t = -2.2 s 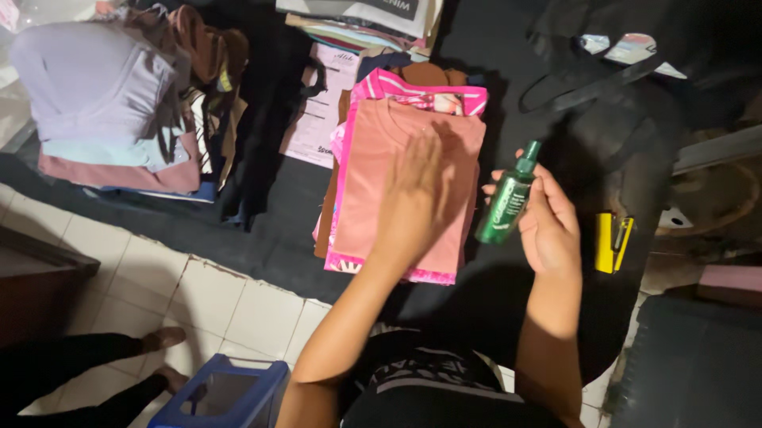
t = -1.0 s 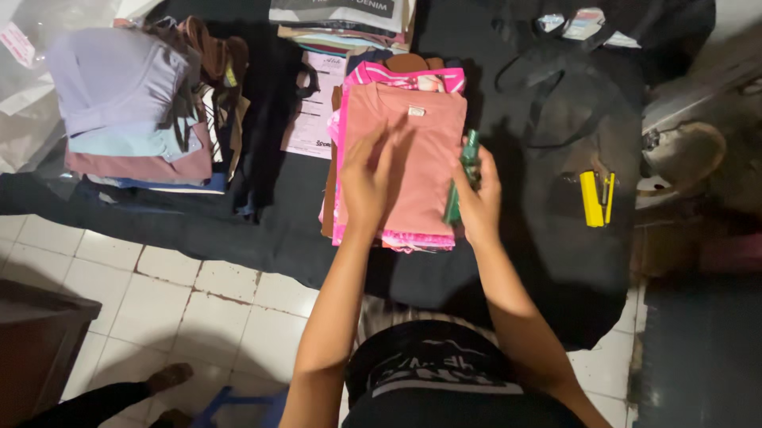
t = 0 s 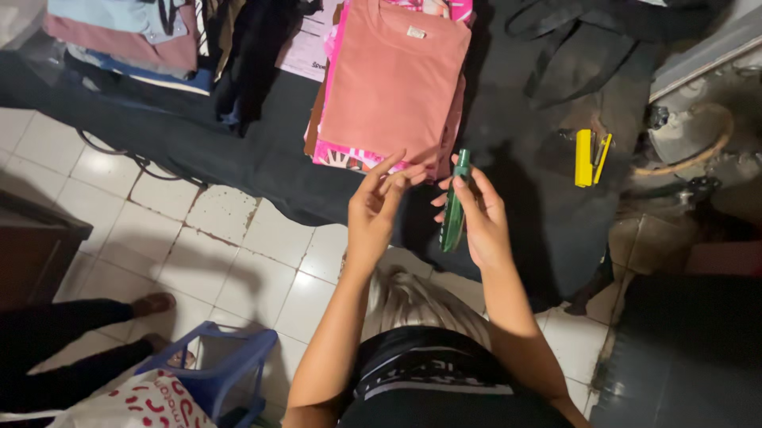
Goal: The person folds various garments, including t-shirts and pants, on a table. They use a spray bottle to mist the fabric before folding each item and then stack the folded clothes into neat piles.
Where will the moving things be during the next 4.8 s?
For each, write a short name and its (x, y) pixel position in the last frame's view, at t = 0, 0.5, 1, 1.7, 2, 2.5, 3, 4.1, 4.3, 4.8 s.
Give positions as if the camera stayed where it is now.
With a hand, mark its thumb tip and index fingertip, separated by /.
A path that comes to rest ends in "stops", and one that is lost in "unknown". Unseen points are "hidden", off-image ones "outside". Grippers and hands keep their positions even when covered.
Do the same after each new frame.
green spray bottle: (455, 204) (415, 184) (389, 136) (417, 42) (386, 62) (397, 97) (365, 51) (420, 90) (409, 79) (428, 147)
left hand: (403, 180)/(404, 152) (342, 148)/(351, 139) (351, 48)/(361, 6) (301, 10)/outside (282, 20)/outside (290, 38)/(292, 2) (289, 62)/(284, 22) (274, 65)/(284, 65) (271, 67)/(283, 70) (290, 93)/(300, 106)
right hand: (458, 183)/(454, 160) (396, 160)/(411, 149) (391, 113)/(410, 76) (407, 48)/outside (374, 70)/(387, 21) (386, 96)/(404, 59) (362, 65)/(363, 15) (408, 88)/(428, 54) (397, 74)/(418, 40) (408, 129)/(441, 118)

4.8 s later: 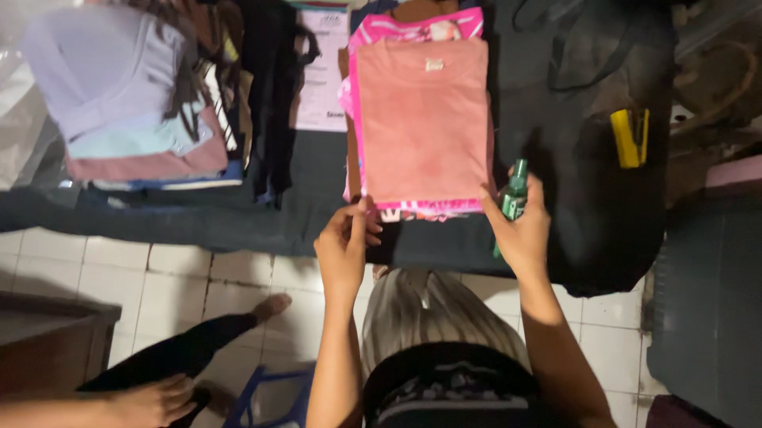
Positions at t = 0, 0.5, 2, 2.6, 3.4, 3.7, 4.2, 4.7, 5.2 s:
green spray bottle: (512, 203) (516, 227) (628, 177) (494, 107) (459, 160) (483, 116) (504, 178) (526, 218) (524, 208)
folded salmon-pink t-shirt: (423, 121) (437, 133) (553, 111) (554, 100) stops
bright pink anime-print shirt: (419, 30) (419, 30) (419, 30) (419, 30) (419, 30) (419, 30) (419, 30) (419, 30) (458, 146)
left hand: (361, 206)/(370, 210) (385, 207)/(387, 213) (531, 151)/(520, 149) (401, 164)/(384, 150) (342, 160)/(342, 145) (351, 171)/(354, 157) (410, 221)/(415, 218) (518, 262)/(507, 238) (396, 208)/(382, 194)
right hand: (483, 192)/(514, 171) (491, 215)/(503, 207) (610, 165)/(619, 161) (480, 108)/(484, 73) (445, 154)/(443, 126) (468, 113)/(479, 79) (480, 179)/(502, 143) (509, 197)/(508, 198) (501, 204)/(501, 192)

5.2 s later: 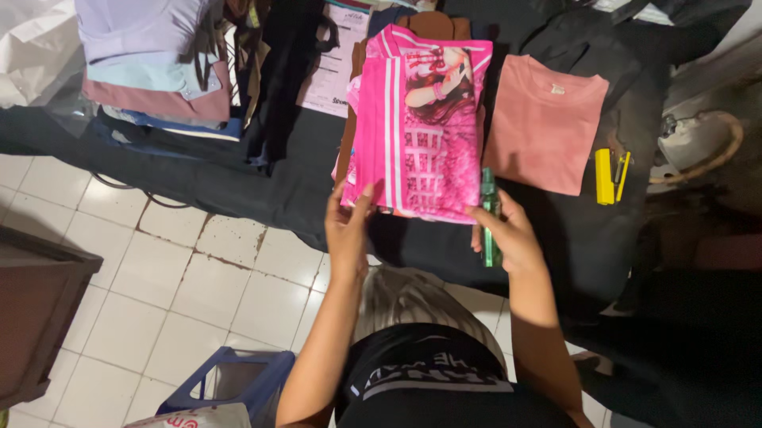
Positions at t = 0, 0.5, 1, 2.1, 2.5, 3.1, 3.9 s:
green spray bottle: (489, 216) (486, 208) (494, 173) (465, 160) (478, 162) (465, 208) (490, 244)
bright pink anime-print shirt: (418, 128) (420, 130) (418, 119) (413, 117) (409, 119) (410, 118) (427, 145)
left hand: (366, 191)/(358, 177) (390, 187)/(365, 155) (403, 157)/(404, 134) (371, 117)/(381, 99) (370, 123)/(373, 100) (381, 138)/(390, 127) (396, 242)/(393, 224)
right hand: (468, 208)/(472, 197) (464, 198)/(473, 188) (471, 159)/(509, 131) (448, 154)/(468, 127) (460, 155)/(480, 128) (447, 200)/(464, 177) (477, 229)/(479, 226)

